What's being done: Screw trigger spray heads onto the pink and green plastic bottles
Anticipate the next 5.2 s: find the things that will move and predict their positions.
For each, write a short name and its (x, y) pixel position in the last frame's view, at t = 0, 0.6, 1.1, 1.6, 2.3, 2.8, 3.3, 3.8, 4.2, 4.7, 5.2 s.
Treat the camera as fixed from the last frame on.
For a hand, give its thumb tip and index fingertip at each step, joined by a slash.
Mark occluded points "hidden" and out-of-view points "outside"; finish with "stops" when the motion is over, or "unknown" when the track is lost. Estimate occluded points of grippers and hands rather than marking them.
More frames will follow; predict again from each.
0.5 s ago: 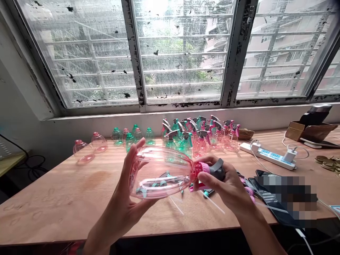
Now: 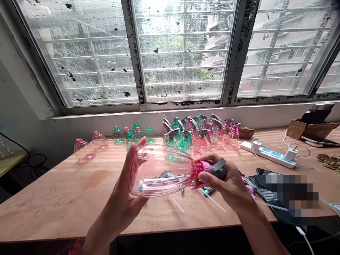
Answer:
pink plastic bottle: (161, 170) (160, 168) (160, 171) (159, 173) (164, 169) (162, 169) (162, 167) (160, 171) (162, 173) (161, 173) (165, 176)
left hand: (155, 183)/(132, 144) (164, 195)/(133, 144) (166, 197)/(133, 142) (164, 198)/(136, 143) (157, 186)/(131, 147) (157, 185)/(132, 146) (156, 188)/(130, 147) (162, 198)/(127, 146) (157, 189)/(131, 148) (154, 190)/(128, 153) (156, 193)/(131, 150)

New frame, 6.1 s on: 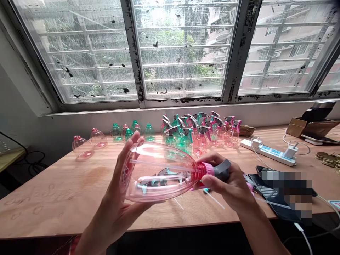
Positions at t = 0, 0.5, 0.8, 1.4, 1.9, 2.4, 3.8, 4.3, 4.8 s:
pink plastic bottle: (158, 171) (162, 164) (158, 161) (164, 158) (165, 157) (166, 157) (223, 160) (232, 138) (227, 138)
pink and grey trigger spray head: (218, 171) (218, 165) (213, 169) (206, 175) (204, 174) (208, 175) (267, 159) (231, 123) (223, 123)
left hand: (159, 193)/(131, 143) (158, 183)/(134, 145) (152, 188)/(132, 149) (148, 180)/(139, 167) (151, 176)/(124, 149) (150, 175)/(137, 156) (156, 170)/(150, 146) (136, 138)/(132, 135) unknown
right hand: (198, 180)/(196, 168) (201, 170)/(197, 164) (195, 175)/(195, 166) (195, 162)/(194, 172) (195, 159)/(189, 174) (196, 161)/(189, 178) (252, 166)/(252, 158) (218, 134)/(227, 135) (216, 128)/(222, 129)

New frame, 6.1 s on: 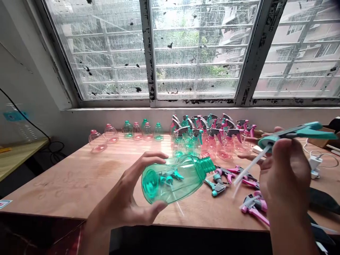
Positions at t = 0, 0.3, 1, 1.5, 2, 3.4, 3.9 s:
green plastic bottle: (175, 178) (174, 179) hidden hidden hidden (197, 164) hidden
teal and grey trigger spray head: (295, 134) (305, 144) (251, 165) (257, 172) (258, 180) (256, 174) (251, 172)
left hand: (163, 202)/(167, 164) (161, 203)/(164, 164) (172, 195)/(166, 154) (168, 192)/(151, 144) (172, 189)/(145, 141) (165, 175)/(151, 137) (170, 197)/(152, 142)
right hand: (283, 139)/(278, 134) (280, 143)/(305, 134) (216, 171)/(234, 162) (215, 188)/(219, 167) (211, 187)/(218, 173) (214, 181)/(218, 167) (216, 187)/(213, 172)

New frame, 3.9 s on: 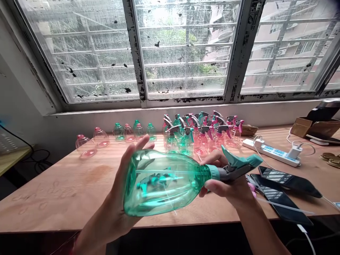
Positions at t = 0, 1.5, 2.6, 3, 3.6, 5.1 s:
green plastic bottle: (164, 181) (165, 173) (164, 174) (163, 170) (165, 173) (165, 172)
left hand: (156, 200)/(133, 147) (159, 189)/(131, 142) (167, 205)/(134, 141) (167, 201)/(133, 139) (164, 201)/(138, 141) (160, 200)/(144, 142)
right hand: (202, 187)/(200, 171) (207, 177)/(204, 167) (201, 179)/(201, 167) (198, 180)/(199, 167) (203, 180)/(201, 167) (203, 183)/(203, 168)

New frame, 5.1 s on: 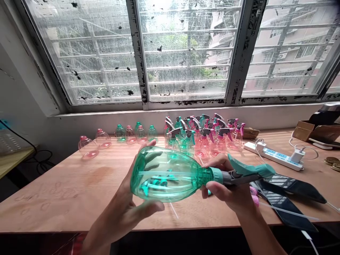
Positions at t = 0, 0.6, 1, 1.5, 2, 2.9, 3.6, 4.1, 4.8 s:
teal and grey trigger spray head: (243, 174) (240, 174) (236, 176) (236, 175) (239, 177) (242, 174) (240, 172) (241, 172) (242, 178)
left hand: (162, 201)/(147, 144) (158, 187)/(146, 145) (167, 206)/(142, 143) (152, 197)/(139, 141) (161, 196)/(141, 144) (165, 197)/(139, 144) (164, 200)/(136, 147) (159, 195)/(141, 146) (163, 209)/(140, 146)
right hand: (205, 185)/(205, 171) (202, 187)/(203, 173) (200, 190)/(201, 176) (200, 188)/(202, 175) (200, 187)/(203, 171) (204, 183)/(205, 169) (206, 184)/(205, 171) (207, 185)/(206, 171) (203, 189)/(204, 174)

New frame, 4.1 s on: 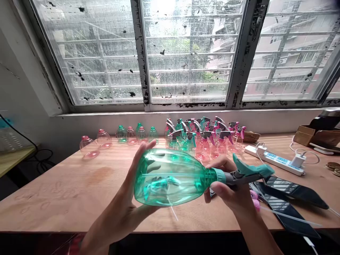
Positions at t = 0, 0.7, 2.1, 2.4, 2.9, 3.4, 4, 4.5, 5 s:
teal and grey trigger spray head: (243, 174) (244, 181) (246, 180) (242, 174) (243, 175) (244, 175) (241, 181) (240, 177) (243, 179)
left hand: (161, 196)/(144, 147) (166, 210)/(144, 147) (167, 211)/(144, 147) (161, 200)/(136, 149) (159, 200)/(138, 150) (162, 203)/(139, 148) (167, 209)/(142, 145) (167, 213)/(137, 147) (172, 237)/(143, 147)
right hand: (210, 187)/(207, 173) (205, 191)/(206, 176) (207, 187)/(209, 171) (209, 187)/(208, 173) (208, 188)/(209, 173) (208, 186)/(208, 171) (202, 189)/(205, 176) (203, 189)/(205, 175) (206, 190)/(207, 175)

